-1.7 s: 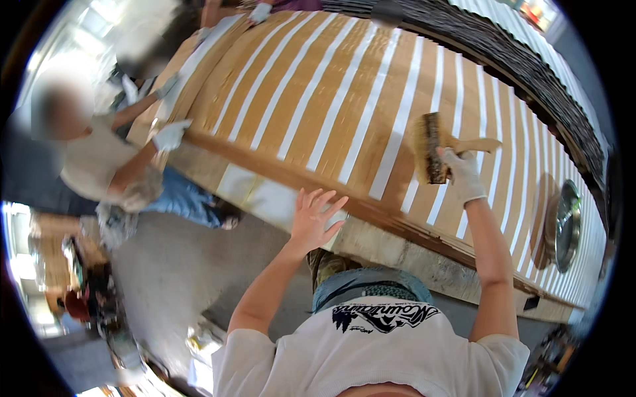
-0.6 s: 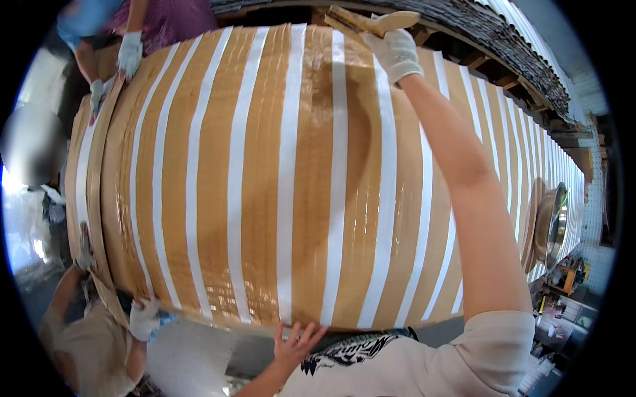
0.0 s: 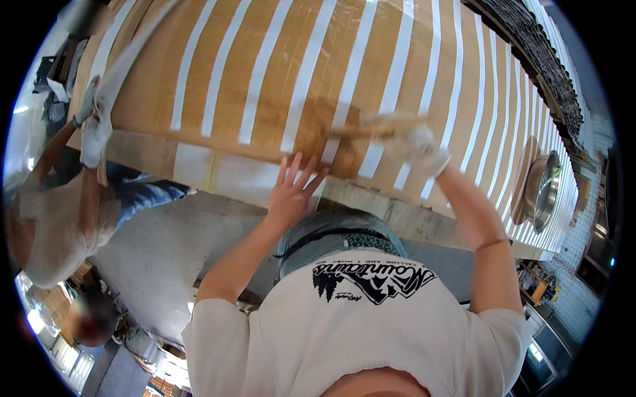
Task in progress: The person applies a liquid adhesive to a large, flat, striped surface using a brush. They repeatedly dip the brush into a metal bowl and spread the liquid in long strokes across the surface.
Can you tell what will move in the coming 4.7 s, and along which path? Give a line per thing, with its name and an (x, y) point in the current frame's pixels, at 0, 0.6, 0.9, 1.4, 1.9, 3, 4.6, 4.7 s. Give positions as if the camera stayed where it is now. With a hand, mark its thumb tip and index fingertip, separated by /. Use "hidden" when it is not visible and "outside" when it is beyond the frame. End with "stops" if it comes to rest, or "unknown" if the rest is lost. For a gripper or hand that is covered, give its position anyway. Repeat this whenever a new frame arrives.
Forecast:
wide wooden-handled brush: (368, 129) (331, 127) (324, 165) (362, 170) (381, 147) (402, 77) (425, 54) (427, 50)
left hand: (304, 195)/(327, 170) (259, 156)/(256, 135) (260, 153)/(254, 135) (309, 159)/(262, 148) (312, 163)/(256, 146) (303, 167)/(248, 144) (302, 165)/(255, 142) (301, 166)/(254, 143)
right hand: (370, 133)/(362, 118) (336, 137)/(333, 123) (334, 152)/(329, 136) (372, 162)/(372, 149) (390, 149)/(389, 135) (418, 78)/(414, 65) (432, 70)/(444, 59) (434, 63)/(447, 53)

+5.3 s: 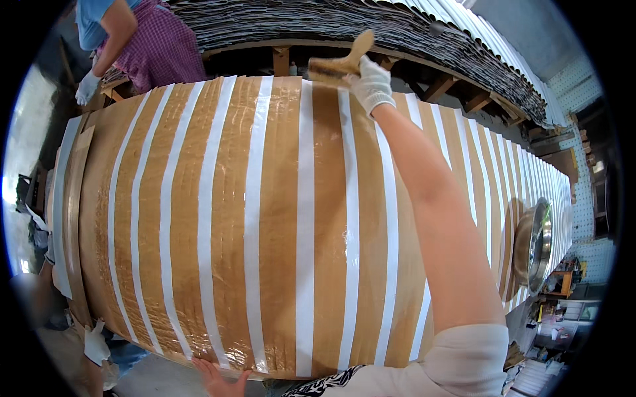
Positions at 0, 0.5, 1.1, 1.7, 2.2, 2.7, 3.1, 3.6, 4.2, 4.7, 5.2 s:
wide wooden-handled brush: (338, 67) (292, 48) (262, 77) (201, 101) (409, 96) (251, 109) (437, 144) (294, 177) (180, 254) (381, 260) (386, 310)
left hand: (252, 371)/(207, 352) (253, 373)/(208, 359) (237, 370)/(213, 359) (244, 373)/(211, 359) (247, 367)/(203, 352) (251, 367)/(204, 353) (252, 364)/(205, 351) (249, 364)/(203, 352) (252, 359)/(204, 346) (248, 366)/(205, 346) (229, 366)/(203, 347)
right hand: (346, 74)/(359, 64) (300, 54)/(308, 40) (268, 81)/(273, 63) (198, 94)/(215, 91) (398, 85)/(410, 89) (247, 128)/(253, 122) (429, 138)/(440, 140) (284, 201)/(291, 191) (185, 275)/(198, 250) (362, 272)/(375, 263) (378, 314)/(390, 300)

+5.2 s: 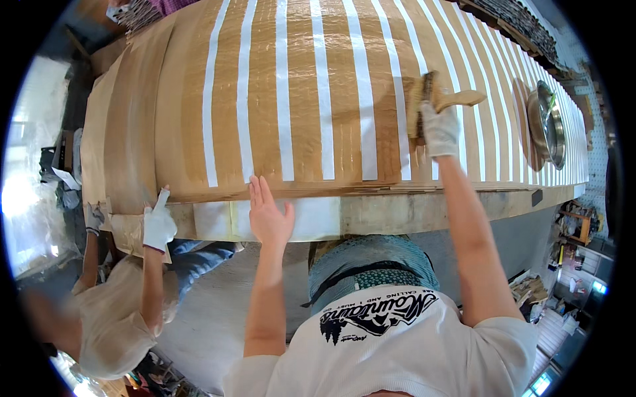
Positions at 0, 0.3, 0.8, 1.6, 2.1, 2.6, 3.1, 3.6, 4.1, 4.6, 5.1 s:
wide wooden-handled brush: (429, 103) (331, 57) (325, 64) (294, 113) (413, 120) (443, 146) (433, 127) (497, 260) (523, 281) (562, 228) (563, 136)
left hand: (286, 201)/(260, 178) (293, 183)/(263, 175) (303, 179)/(266, 175) (297, 190)/(267, 175) (269, 212)/(260, 186) (278, 203)/(276, 179) (275, 202)/(271, 175) (406, 249)/(404, 242) (483, 247)/(483, 248) (526, 230)/(523, 229) (519, 213)/(518, 219)
right hand: (425, 102)/(431, 98) (331, 75)/(348, 66) (330, 80)/(342, 70) (283, 130)/(301, 127) (401, 123)/(409, 128) (436, 146)/(444, 150) (424, 135)/(434, 144) (502, 260)/(499, 258) (528, 288)/(522, 278) (568, 232)/(564, 224) (567, 137)/(561, 133)

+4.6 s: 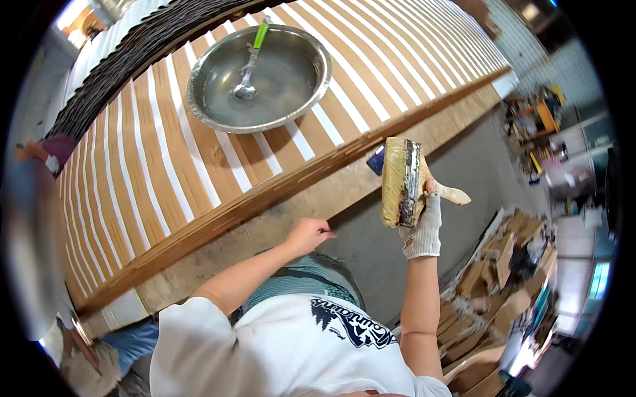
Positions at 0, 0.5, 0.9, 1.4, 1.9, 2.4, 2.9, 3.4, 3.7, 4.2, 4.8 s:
wide wooden-handled brush: (411, 184) (294, 53) (284, 67) (302, 47) (200, 87) (112, 190) (97, 198) (101, 123) (99, 132) (107, 213) (98, 243)
left hand: (333, 233)/(328, 234) (279, 227)/(278, 237) (345, 316)/(350, 324) (357, 346)/(371, 341) (278, 365)/(281, 365) (175, 335)/(163, 331) (136, 286)/(128, 269) (146, 298)/(143, 283) (145, 298)/(142, 283) (140, 290)/(130, 270) (127, 289)/(113, 276)
right hand: (433, 181)/(417, 173) (292, 49)/(296, 53) (280, 65)/(279, 62) (304, 33)/(302, 44) (200, 70)/(202, 82) (106, 182)/(111, 183) (96, 202)/(102, 191) (103, 124)/(106, 113) (102, 137)/(105, 127) (109, 218)/(108, 211) (101, 245)/(95, 238)

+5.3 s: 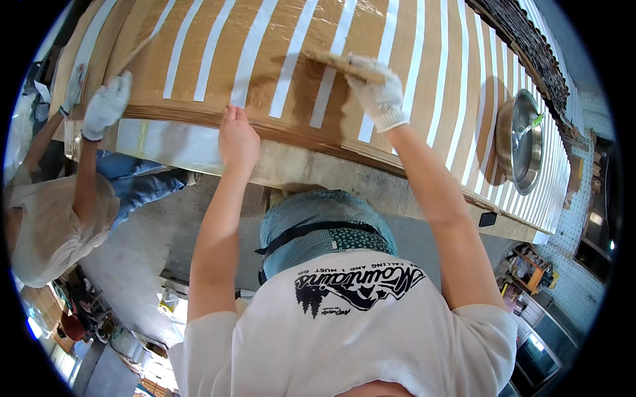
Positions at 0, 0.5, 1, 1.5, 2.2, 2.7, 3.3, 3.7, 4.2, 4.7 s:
wide wooden-handled brush: (340, 65) (355, 123) outside outside (387, 107) (377, 124) (387, 42) outside outside outside
left hand: (243, 121)/(238, 109) (284, 126)/(246, 126) (283, 135)/(239, 127) (272, 153)/(226, 133) (284, 126)/(242, 125) (287, 126)/(247, 128) (284, 130)/(244, 127) (273, 151)/(227, 134) (279, 143)/(238, 125) (283, 147)/(238, 133)
right hand: (349, 72)/(347, 64) (364, 123)/(363, 111) (391, 8)/(398, 0) outside (397, 119)/(389, 106) (388, 131)/(387, 123) (398, 51)/(406, 42) outside outside outside

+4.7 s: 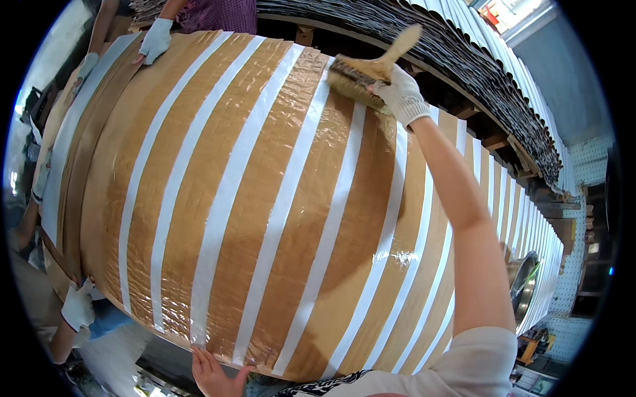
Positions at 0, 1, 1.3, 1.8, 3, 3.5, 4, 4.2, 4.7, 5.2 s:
wide wooden-handled brush: (365, 75) (460, 131) (374, 69) (448, 171) (212, 217) (419, 281) (393, 323) (419, 331) (318, 349) (304, 330)
left hand: (248, 366)/(205, 347) (242, 363)/(202, 341) (253, 364)/(204, 343) (252, 360)/(202, 340) (257, 355)/(209, 336) (248, 357)/(211, 335) (226, 355)/(206, 332) (214, 358)/(205, 340) (190, 338)/(184, 321) (193, 341)/(184, 321)
right hand: (371, 82)/(377, 66) (458, 116)/(470, 111) (362, 63)/(367, 68) (451, 159)/(459, 152) (218, 225)/(248, 200) (419, 280)/(431, 267) (387, 323)/(400, 309) (406, 330)/(423, 315) (305, 353)/(328, 338) (300, 340)/(317, 329)

